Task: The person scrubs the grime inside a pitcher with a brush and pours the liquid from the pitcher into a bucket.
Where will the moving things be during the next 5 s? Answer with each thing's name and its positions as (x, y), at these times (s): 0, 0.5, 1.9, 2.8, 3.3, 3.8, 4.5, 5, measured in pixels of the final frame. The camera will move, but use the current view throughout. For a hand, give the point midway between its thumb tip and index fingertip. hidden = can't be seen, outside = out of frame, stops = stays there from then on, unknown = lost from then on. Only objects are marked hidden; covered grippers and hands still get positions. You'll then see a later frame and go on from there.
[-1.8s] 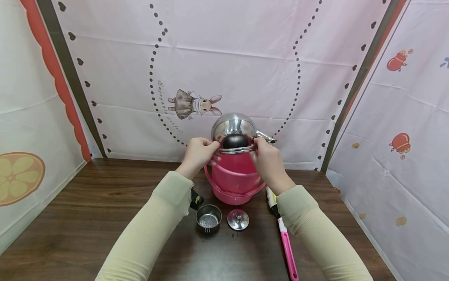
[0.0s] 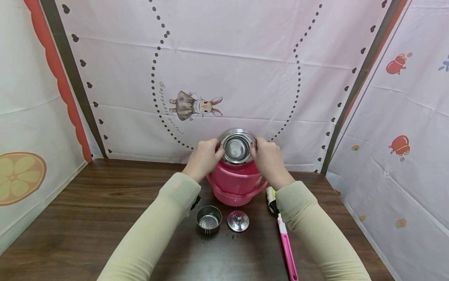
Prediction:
stainless steel pitcher: (237, 148) (238, 147) (239, 144) (237, 142) (232, 141) (224, 140) (208, 145) (193, 152)
left hand: (211, 150) (213, 147) (213, 138) (210, 134) (206, 132) (198, 130) (180, 133) (163, 139)
right hand: (247, 147) (249, 146) (251, 139) (249, 137) (246, 135) (239, 134) (223, 137) (208, 143)

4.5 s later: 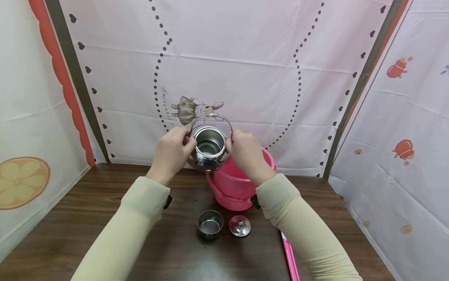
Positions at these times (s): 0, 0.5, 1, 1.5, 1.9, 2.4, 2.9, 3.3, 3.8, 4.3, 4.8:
stainless steel pitcher: (209, 149) (194, 155) (185, 163) (179, 170) (177, 173) (176, 177) (174, 183) (173, 189) (174, 193) (174, 196) (174, 199)
left hand: (182, 137) (165, 143) (157, 151) (151, 157) (148, 160) (149, 164) (146, 169) (145, 176) (146, 181) (146, 185) (147, 188)
right hand: (224, 141) (209, 146) (200, 154) (193, 159) (189, 161) (188, 165) (187, 170) (186, 174) (185, 178) (184, 181) (183, 184)

